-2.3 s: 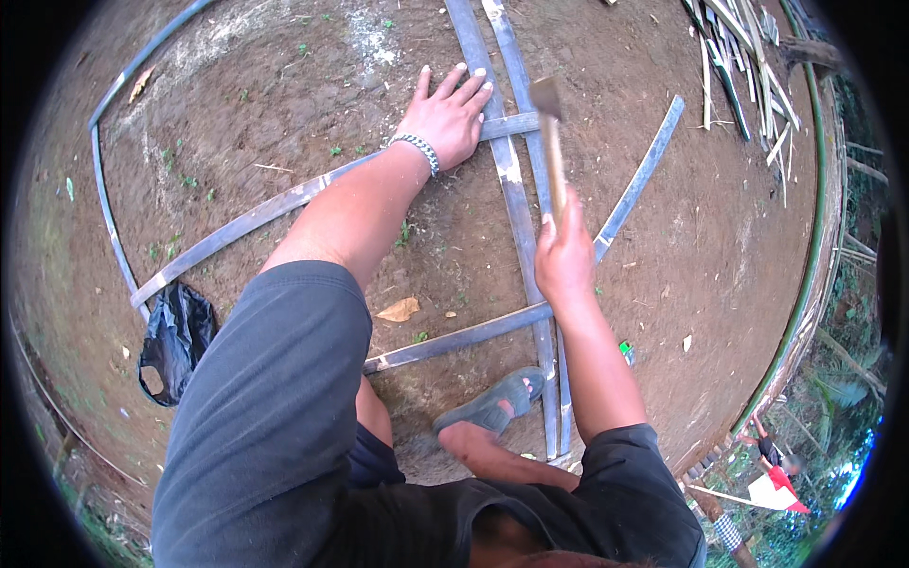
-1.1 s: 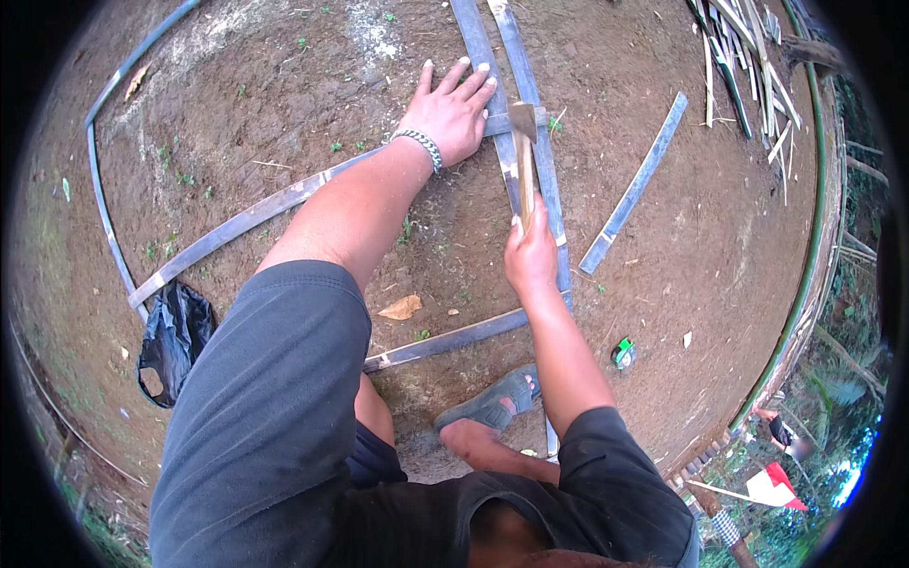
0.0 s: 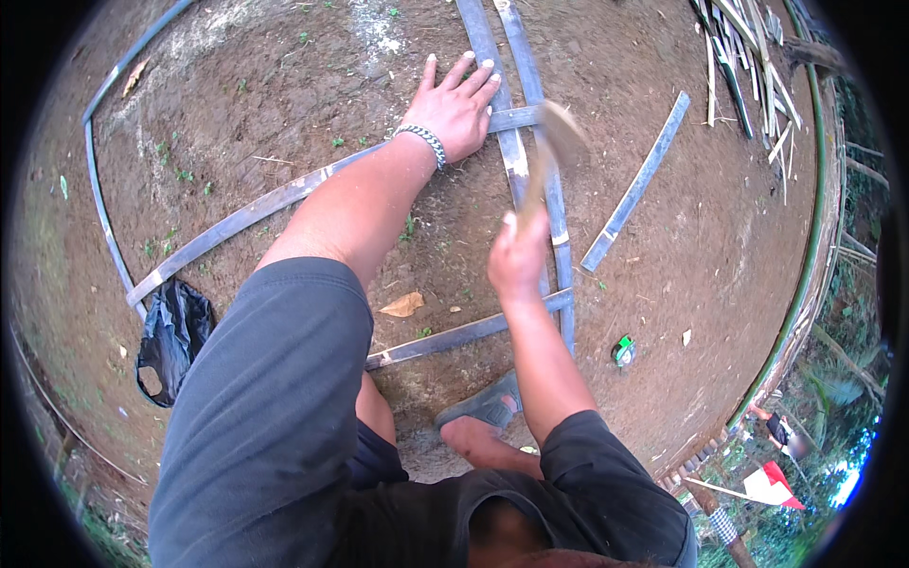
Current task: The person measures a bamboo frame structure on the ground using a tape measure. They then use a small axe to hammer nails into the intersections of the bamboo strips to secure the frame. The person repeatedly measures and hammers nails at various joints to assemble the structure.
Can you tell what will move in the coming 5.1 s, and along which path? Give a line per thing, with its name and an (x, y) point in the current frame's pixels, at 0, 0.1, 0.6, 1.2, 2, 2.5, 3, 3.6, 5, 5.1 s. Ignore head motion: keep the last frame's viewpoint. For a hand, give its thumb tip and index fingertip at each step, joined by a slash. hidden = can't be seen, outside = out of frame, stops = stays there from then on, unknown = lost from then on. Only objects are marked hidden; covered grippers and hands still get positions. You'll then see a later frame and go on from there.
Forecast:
small axe with wooden handle: (543, 168) (535, 156) (519, 161) (546, 144) (631, 402) (618, 414) (702, 488) (564, 502) outside outside
black plastic bag: (173, 338) (173, 338) (173, 338) (173, 338) (173, 338) (173, 338) (187, 298) (197, 444) outside outside
right hand: (503, 224)/(528, 200) (509, 218)/(535, 196) (519, 221)/(544, 195) (533, 206)/(554, 180) (618, 438)/(630, 424) (578, 458)/(584, 447) (690, 508)/(699, 492) (563, 529)/(570, 522) outside (670, 565)/(668, 566)

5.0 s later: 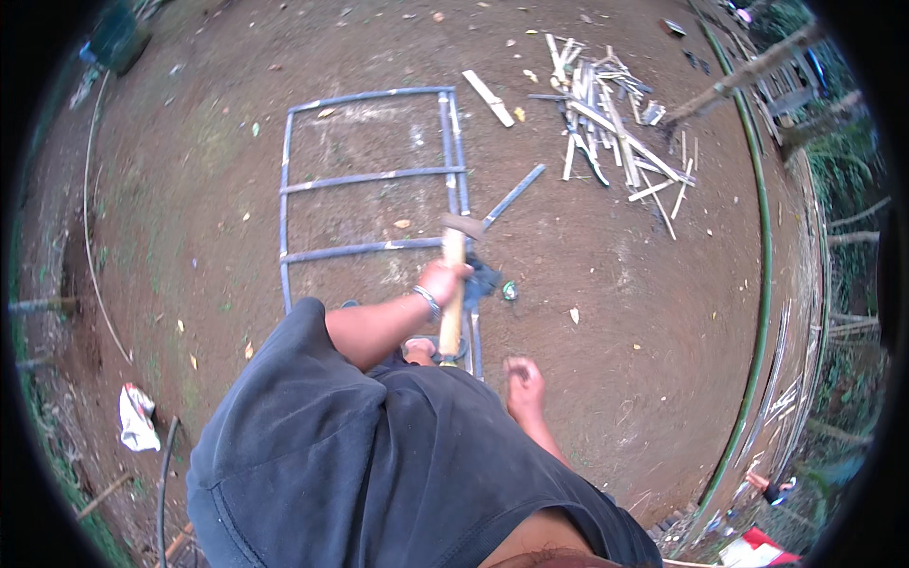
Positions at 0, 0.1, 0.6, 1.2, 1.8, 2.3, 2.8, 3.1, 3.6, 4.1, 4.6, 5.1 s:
small axe with wooden handle: (453, 277) (426, 250) (341, 285) (454, 274) (589, 433) (636, 399) (622, 416) (594, 424) (536, 395) (552, 377) hidden hidden
black plastic bag: (480, 280) (451, 253) (362, 307) (470, 254) (609, 414) (635, 384) (622, 401) (609, 410) (559, 387) hidden hidden hidden
left hand: (466, 269)/(458, 276) (444, 239)/(436, 246) (352, 283)/(342, 289) (461, 260)/(447, 269) (593, 418)/(592, 427) (632, 392)/(632, 399) (621, 409)/(618, 414) (601, 415)/(598, 423) (554, 393)/(544, 397) (566, 375)/(555, 381) (583, 320)/(572, 326) (579, 307)/(567, 312)
right hand: (510, 372)/(511, 367) (545, 405)/(542, 405) (583, 427)/(579, 429) (657, 284)/(656, 285) (644, 182)/(644, 180) (611, 201)/(607, 197) (644, 236)/(639, 226) (660, 249)/(656, 238) (682, 263)/(679, 254) (687, 266)/(685, 259) (685, 239)/(681, 231) (689, 242)/(686, 239)

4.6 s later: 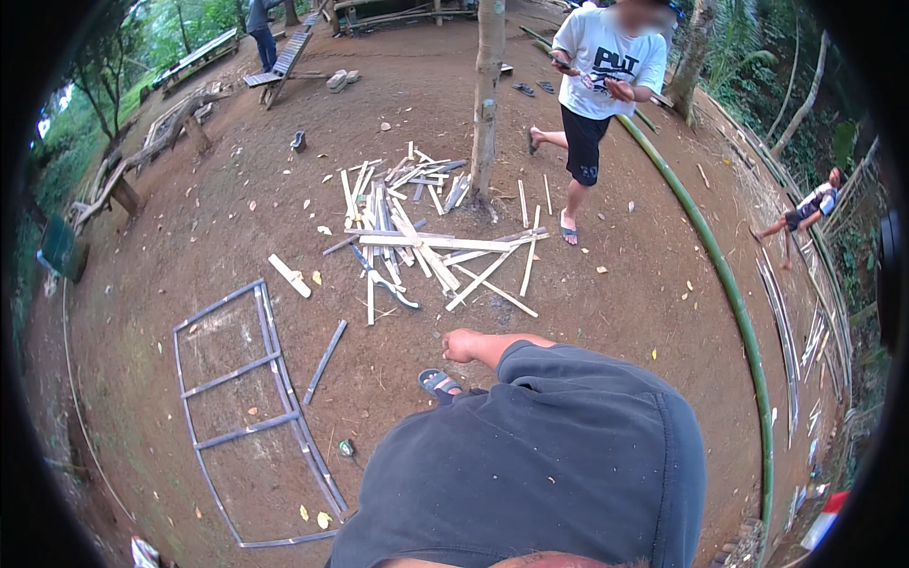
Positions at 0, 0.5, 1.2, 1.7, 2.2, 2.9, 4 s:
small axe with wooden handle: hidden hidden (317, 492) (328, 474) (312, 430) (295, 398) (310, 368)
black plastic bag: hidden hidden (342, 492) (338, 454) (313, 411) (333, 419) (355, 391)
left hand: (356, 479)/(353, 485) (340, 469)/(338, 475) (334, 494)/(331, 499) (318, 463)/(328, 465) (295, 432)/(311, 426) (289, 416)/(313, 414) (330, 366)/(342, 374)
right hand: (444, 358)/(446, 346) (459, 355)/(464, 349) (459, 376)/(463, 368) (388, 374)/(388, 365) (345, 422)/(329, 413) (337, 406)/(322, 401) (366, 381)/(333, 364)

